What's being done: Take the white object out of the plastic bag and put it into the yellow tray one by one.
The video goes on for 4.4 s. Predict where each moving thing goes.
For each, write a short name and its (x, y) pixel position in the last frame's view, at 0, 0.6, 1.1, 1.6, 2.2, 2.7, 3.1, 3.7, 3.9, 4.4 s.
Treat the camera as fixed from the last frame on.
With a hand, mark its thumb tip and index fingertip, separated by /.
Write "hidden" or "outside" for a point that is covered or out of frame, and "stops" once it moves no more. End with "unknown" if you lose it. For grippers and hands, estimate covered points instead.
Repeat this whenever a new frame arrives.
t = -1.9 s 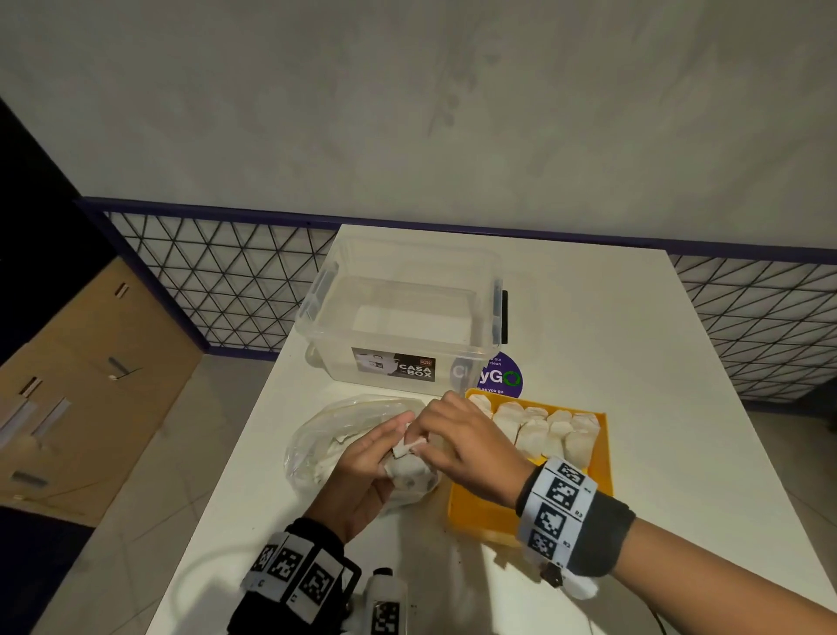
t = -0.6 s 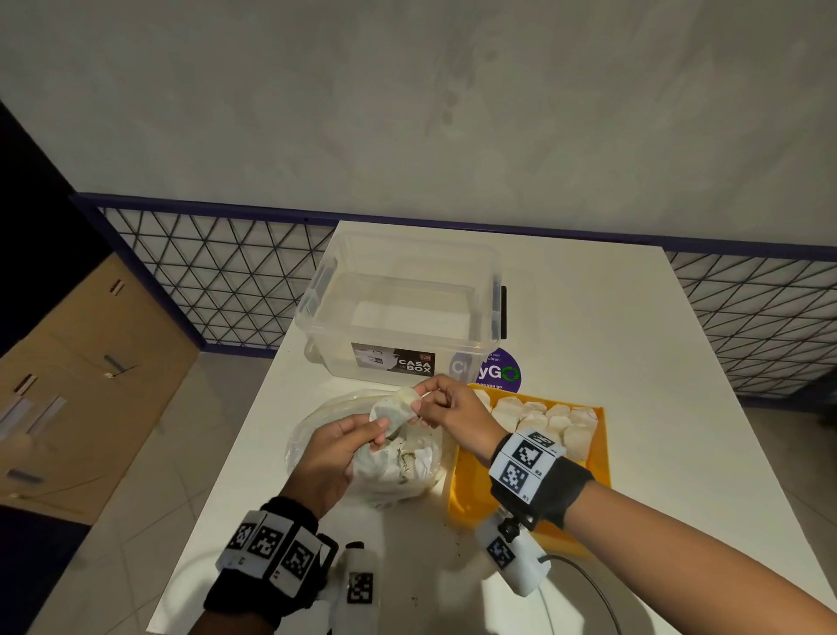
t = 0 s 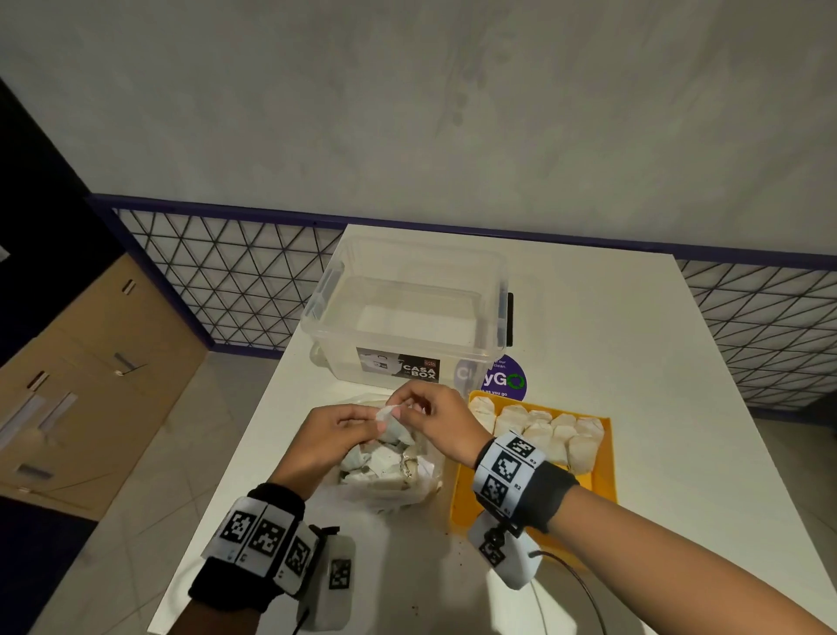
white tea bag: (392, 424) (388, 420) (407, 417) (509, 445) (507, 439) stops
white tea bag: hidden hidden hidden (367, 455) (369, 452) (371, 443) (390, 441) (410, 441) (483, 410) (531, 450)
left hand: (382, 427)/(386, 417) (380, 419)/(382, 410) (372, 418)/(375, 403) (368, 435)/(385, 397) (372, 430)/(380, 396) (366, 418)/(368, 383) (369, 447)/(384, 421) (398, 434)/(398, 431) (404, 436)/(407, 425) (416, 478)/(414, 457)
right hand: (393, 409)/(387, 405) (392, 409)/(388, 401) (423, 402)/(420, 398) (517, 434)/(514, 431) (459, 415)/(450, 394) (380, 438)/(387, 428) (406, 432)/(390, 428) (416, 428)/(409, 418) (488, 394)/(477, 387) (539, 436)/(535, 425)

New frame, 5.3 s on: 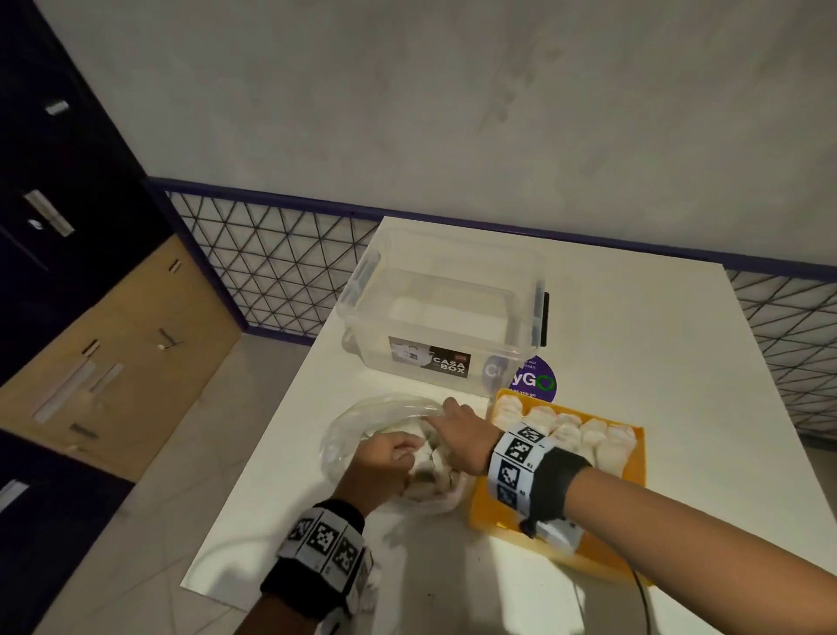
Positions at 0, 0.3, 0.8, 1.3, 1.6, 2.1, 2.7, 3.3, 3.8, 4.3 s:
white tea bag: hidden hidden hidden hidden hidden hidden (392, 438) (445, 444) (508, 427) (586, 464)
bunch of white tea bags: hidden hidden (403, 450) (402, 455) (383, 440) (357, 463) (358, 466) (389, 469) (390, 459) (390, 457)
left hand: (415, 455)/(423, 448) (372, 468)/(367, 437) (437, 463)/(404, 480) (433, 506)/(409, 487) (401, 455)/(402, 424) (379, 443)/(387, 420) (375, 447)/(382, 426) (414, 452)/(411, 429) (412, 439)/(407, 420) (415, 446)/(411, 421)
right hand: (453, 451)/(421, 421) (468, 455)/(415, 417) (447, 458)/(414, 413) (450, 457)/(410, 409) (447, 447)/(413, 414) (436, 429)/(410, 409) (405, 428)/(399, 444) (455, 433)/(436, 422) (509, 417)/(507, 408) (589, 456)/(592, 447)

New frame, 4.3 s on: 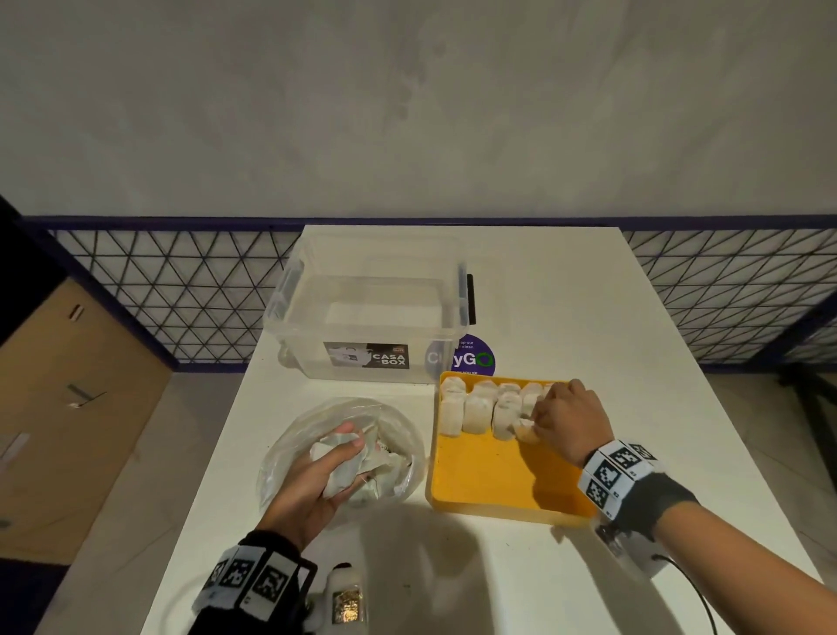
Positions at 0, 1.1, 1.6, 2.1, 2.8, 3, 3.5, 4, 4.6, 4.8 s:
white tea bag: hidden hidden (414, 435) (434, 411) (495, 382) (543, 402) (555, 429) (553, 419) stops
white tea bag: hidden hidden hidden hidden hidden hidden (448, 413) (441, 400) (409, 388) (398, 394)
bunch of white tea bags: (341, 460) (349, 456) (377, 442) (391, 437) (411, 427) (413, 427) (413, 428) (408, 418) (376, 425) (372, 425)
left hand: (363, 443)/(358, 421) (379, 439)/(374, 423) (401, 416)/(411, 409) (415, 410)/(422, 404) (432, 407)/(436, 390) (430, 408)/(436, 391) (434, 407)/(443, 393) (430, 401)/(432, 384) (399, 396)/(404, 395) (397, 393)/(404, 397)
right hand: (529, 416)/(532, 408) (529, 436)/(524, 420) (407, 448)/(408, 416) (452, 400)/(447, 401) (509, 368)/(502, 361) (551, 382)/(545, 379) (560, 420)/(558, 414) (449, 404)/(441, 385) (412, 395)/(410, 381) (410, 379)/(398, 387)

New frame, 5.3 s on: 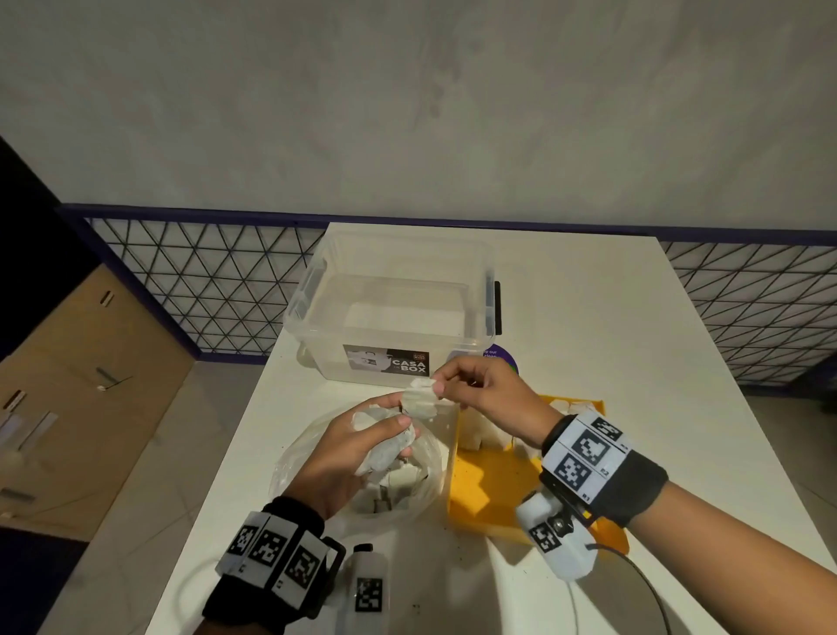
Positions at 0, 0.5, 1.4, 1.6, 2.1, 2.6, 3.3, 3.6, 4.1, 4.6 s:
white tea bag: (418, 399) (503, 427) (473, 442) (473, 448) stops
white tea bag: hidden hidden hidden hidden (372, 428) (389, 403) (424, 415) (492, 392) (502, 447) (502, 442)
bunch of white tea bags: (383, 440) (375, 446) (383, 438) (382, 435) (368, 447) (374, 445) (379, 440) (381, 440) (384, 439) (389, 442)
left hand: (412, 417)/(416, 397) (401, 422)/(405, 402) (391, 429)/(398, 400) (391, 422)/(395, 397) (357, 389)/(389, 389) (389, 404)/(401, 400) (407, 416)/(402, 410) (401, 421)/(397, 400) (406, 421)/(404, 404) (404, 428)/(412, 411)
right hand: (433, 386)/(428, 384) (514, 407)/(504, 406) (477, 401)/(479, 393) (458, 387)/(461, 385) (385, 424)/(384, 412) (406, 403)/(400, 397) (429, 393)/(415, 386) (507, 375)/(501, 374) (514, 436)/(508, 427) (502, 417)/(506, 411)

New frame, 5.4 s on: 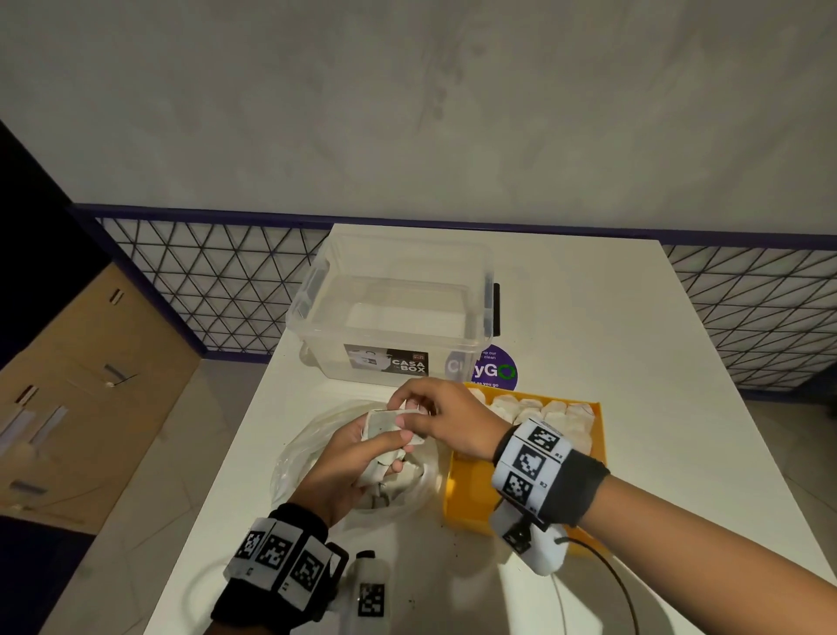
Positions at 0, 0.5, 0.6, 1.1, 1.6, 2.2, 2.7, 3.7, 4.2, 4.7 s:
white tea bag: (387, 422) (389, 419) (383, 417) (377, 428) (427, 423) (528, 461) (526, 449) hidden hidden (524, 449)
white tea bag: hidden hidden hidden hidden hidden hidden hidden (391, 455) (382, 430) (490, 408)
bunch of white tea bags: (381, 450) (355, 449) (352, 450) (334, 458) (357, 449) (378, 445) (381, 450) (364, 457) (345, 460) (370, 453)
left hand: (410, 431)/(415, 420) (379, 414)/(384, 405) (374, 415)/(380, 405) (354, 422)/(359, 421) (372, 435)/(384, 413) (397, 434)/(411, 418) (395, 436)/(409, 424) (388, 431)/(400, 419) (364, 442)/(373, 430) (384, 437)/(396, 416)
right hand: (395, 415)/(387, 405) (406, 417)/(400, 406) (405, 421)/(400, 408) (393, 420)/(389, 406) (432, 412)/(422, 397) (532, 440)/(523, 438) (527, 412)/(516, 404) (385, 418)/(380, 396) (401, 412)/(391, 405) (506, 395)/(493, 386)

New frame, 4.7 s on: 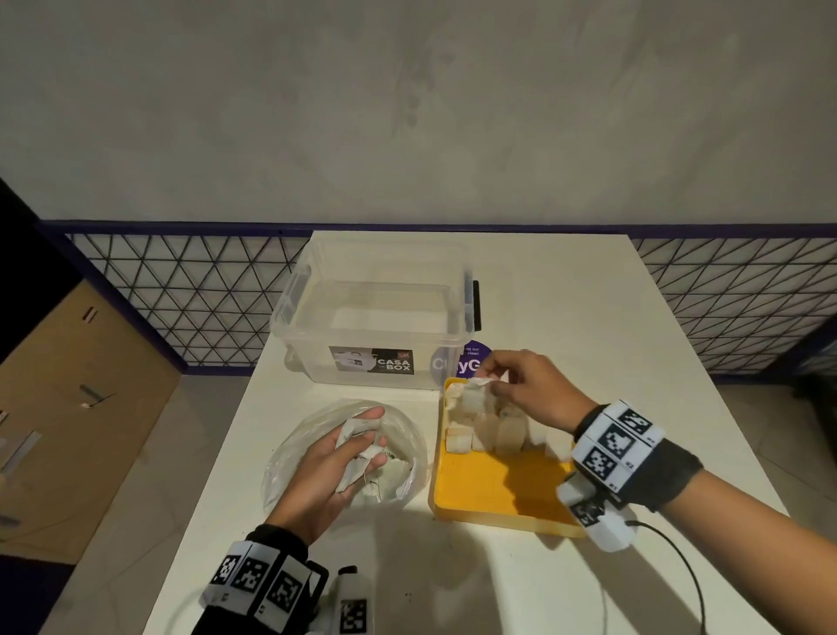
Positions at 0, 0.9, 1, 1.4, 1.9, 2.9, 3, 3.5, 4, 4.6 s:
white tea bag: (473, 397) (535, 442) stops
white tea bag: hidden hidden hidden hidden (355, 419) (357, 405) (364, 411) (383, 415) (519, 415) (562, 449)
bunch of white tea bags: (360, 449) (380, 437) (379, 437) (376, 429) (355, 448) (336, 459) (337, 458) (356, 453) (390, 443) (391, 449)
left hand: (373, 433)/(383, 412) (391, 421)/(394, 406) (390, 420)/(395, 410) (387, 420)/(394, 417) (376, 427)/(380, 415) (346, 441)/(352, 433) (345, 443)/(352, 428) (366, 439)/(367, 425) (405, 430)/(411, 417) (404, 432)/(410, 420)
right hand: (488, 385)/(476, 377) (543, 413)/(542, 404) (543, 414)/(544, 401) (461, 395)/(456, 362) (351, 413)/(347, 406) (370, 387)/(362, 380) (374, 396)/(365, 390) (397, 406)/(396, 396) (523, 397)/(521, 393) (564, 423)/(562, 414)

